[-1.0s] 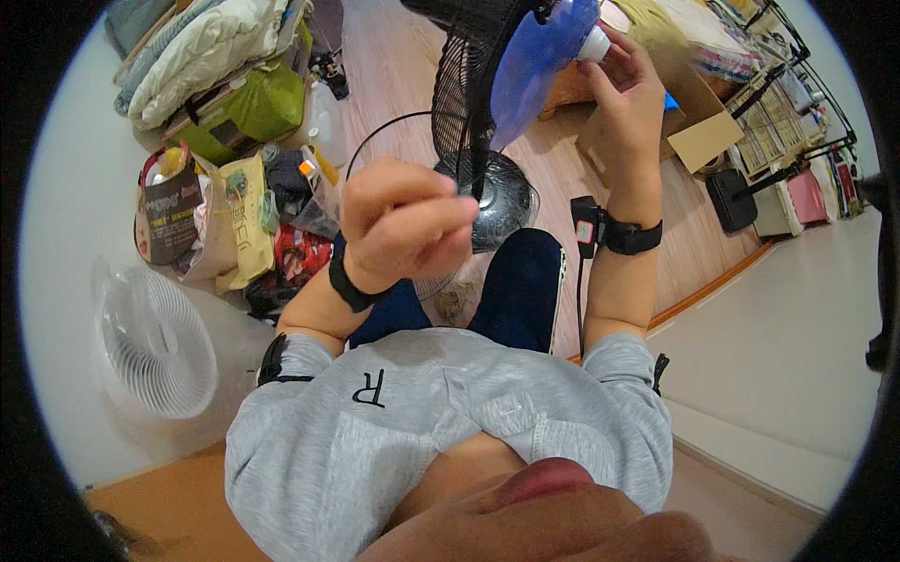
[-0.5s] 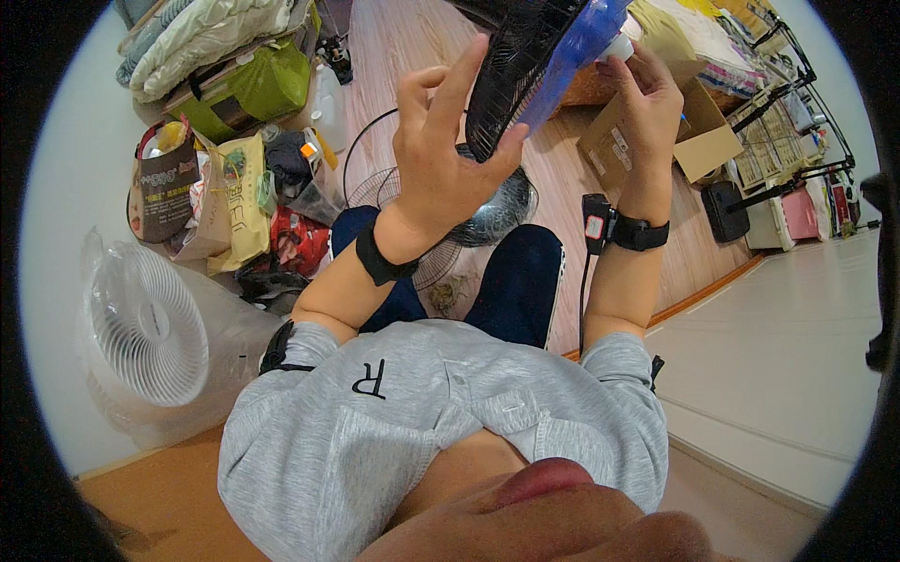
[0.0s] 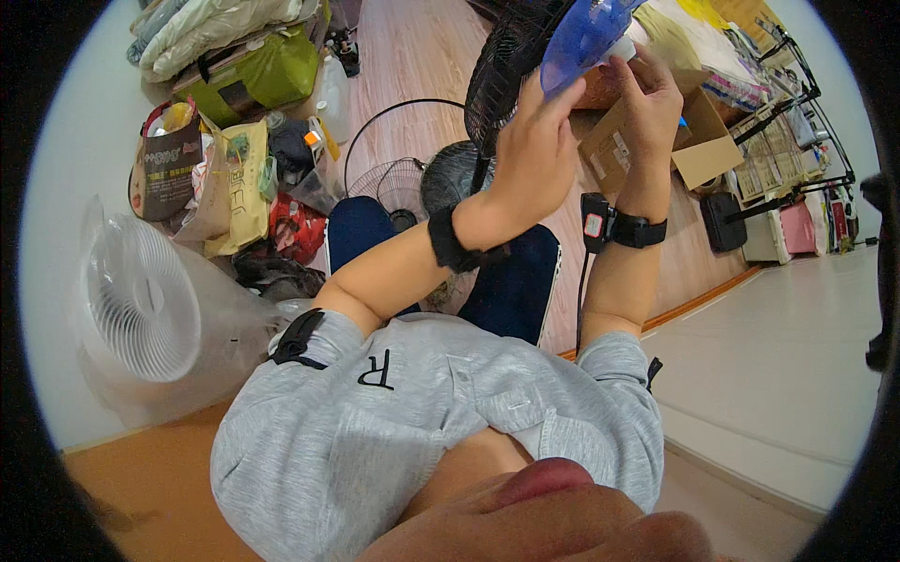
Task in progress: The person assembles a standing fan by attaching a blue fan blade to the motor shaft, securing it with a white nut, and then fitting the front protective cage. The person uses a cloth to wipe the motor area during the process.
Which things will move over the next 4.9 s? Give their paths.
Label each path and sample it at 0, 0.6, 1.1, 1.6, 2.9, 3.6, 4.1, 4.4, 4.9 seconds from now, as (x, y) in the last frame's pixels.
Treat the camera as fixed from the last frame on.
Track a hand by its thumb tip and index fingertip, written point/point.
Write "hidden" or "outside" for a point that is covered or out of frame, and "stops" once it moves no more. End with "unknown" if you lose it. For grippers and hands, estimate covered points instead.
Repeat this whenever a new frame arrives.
white plastic blade nut: (622, 49) (620, 50) (623, 52) (620, 44) (622, 52) (624, 56) (623, 56) (627, 60) (642, 96)
translucent blue fan blade: (586, 34) (593, 31) (600, 32) (594, 28) (596, 33) (598, 36) (596, 37) (598, 39) (586, 69)
left hand: (565, 123)/(583, 86) (572, 97)/(592, 73) (583, 97)/(598, 66) (580, 96)/(594, 67) (578, 107)/(589, 81) (581, 107)/(595, 82) (579, 107)/(590, 81) (571, 108)/(592, 74) (586, 163)/(609, 146)
right hand: (613, 59)/(624, 45) (619, 50)/(617, 53) (614, 56)/(631, 43) (617, 48)/(610, 54) (620, 52)/(626, 54) (622, 62)/(629, 53) (617, 58)/(630, 46) (610, 67)/(627, 50) (626, 104)/(647, 83)

